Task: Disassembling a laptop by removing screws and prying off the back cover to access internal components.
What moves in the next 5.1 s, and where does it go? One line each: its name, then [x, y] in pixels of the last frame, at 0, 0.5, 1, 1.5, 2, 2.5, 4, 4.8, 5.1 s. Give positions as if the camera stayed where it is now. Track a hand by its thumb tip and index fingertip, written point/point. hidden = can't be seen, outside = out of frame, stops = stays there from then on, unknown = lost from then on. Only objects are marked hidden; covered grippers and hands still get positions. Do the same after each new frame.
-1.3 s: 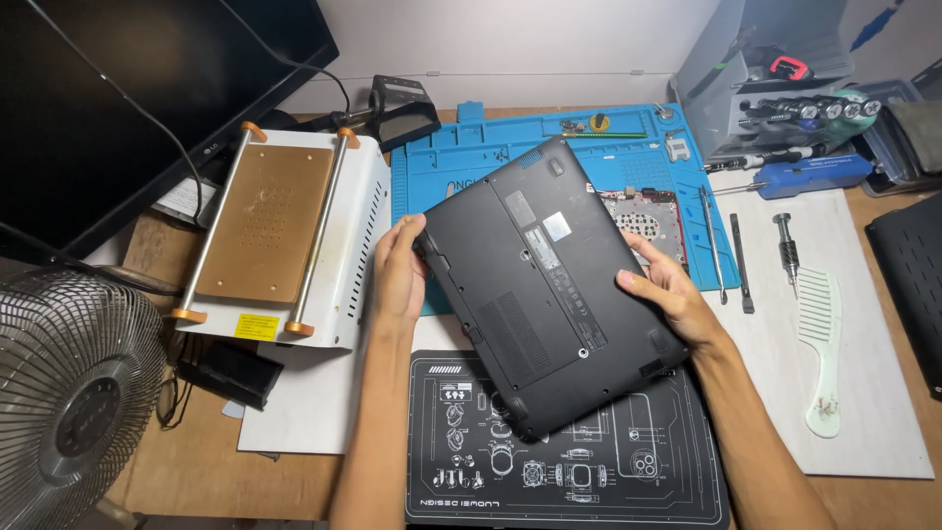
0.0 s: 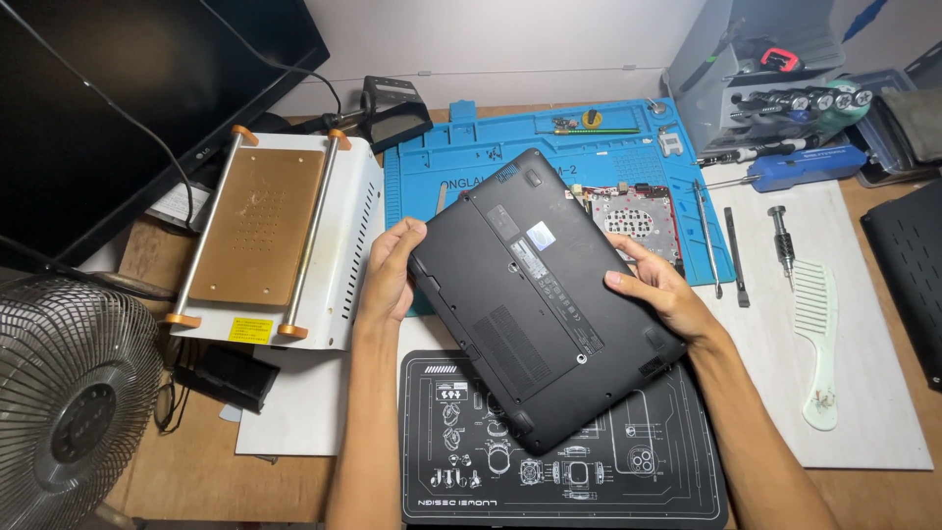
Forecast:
black laptop back cover: [542, 299] [544, 289] [545, 287] [545, 278] [550, 248] [574, 260] [570, 165] [545, 208] [517, 214]
left hand: [420, 226]/[421, 240] [421, 232]/[426, 229] [424, 234]/[424, 232] [433, 231]/[432, 217] [473, 251]/[450, 219] [444, 225]/[414, 167] [488, 231]/[486, 247] [460, 233]/[466, 241] [415, 246]/[426, 242]
right hand: [607, 277]/[588, 239] [613, 271]/[595, 234] [615, 270]/[596, 232] [616, 264]/[600, 226] [631, 251]/[617, 216] [667, 240]/[642, 205] [658, 251]/[647, 250] [631, 247]/[627, 255] [607, 250]/[607, 265]

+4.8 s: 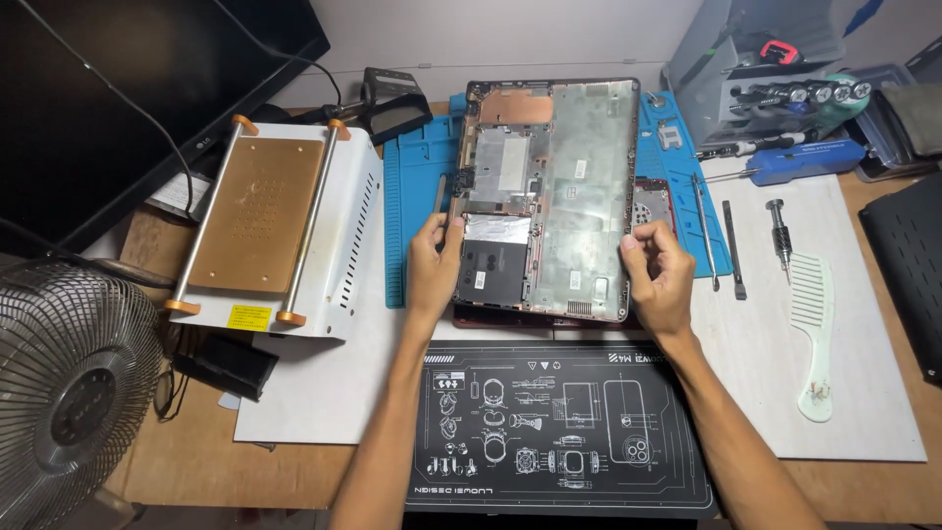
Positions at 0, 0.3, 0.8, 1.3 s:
black laptop back cover: [545, 199] [516, 204] [334, 238] [274, 222]
left hand: [459, 223]/[465, 231] [414, 234]/[425, 231] [223, 272]/[234, 268] [167, 247]/[172, 259]
right hand: [629, 237]/[625, 246] [605, 241]/[605, 256] [423, 272]/[435, 282] [353, 259]/[361, 269]

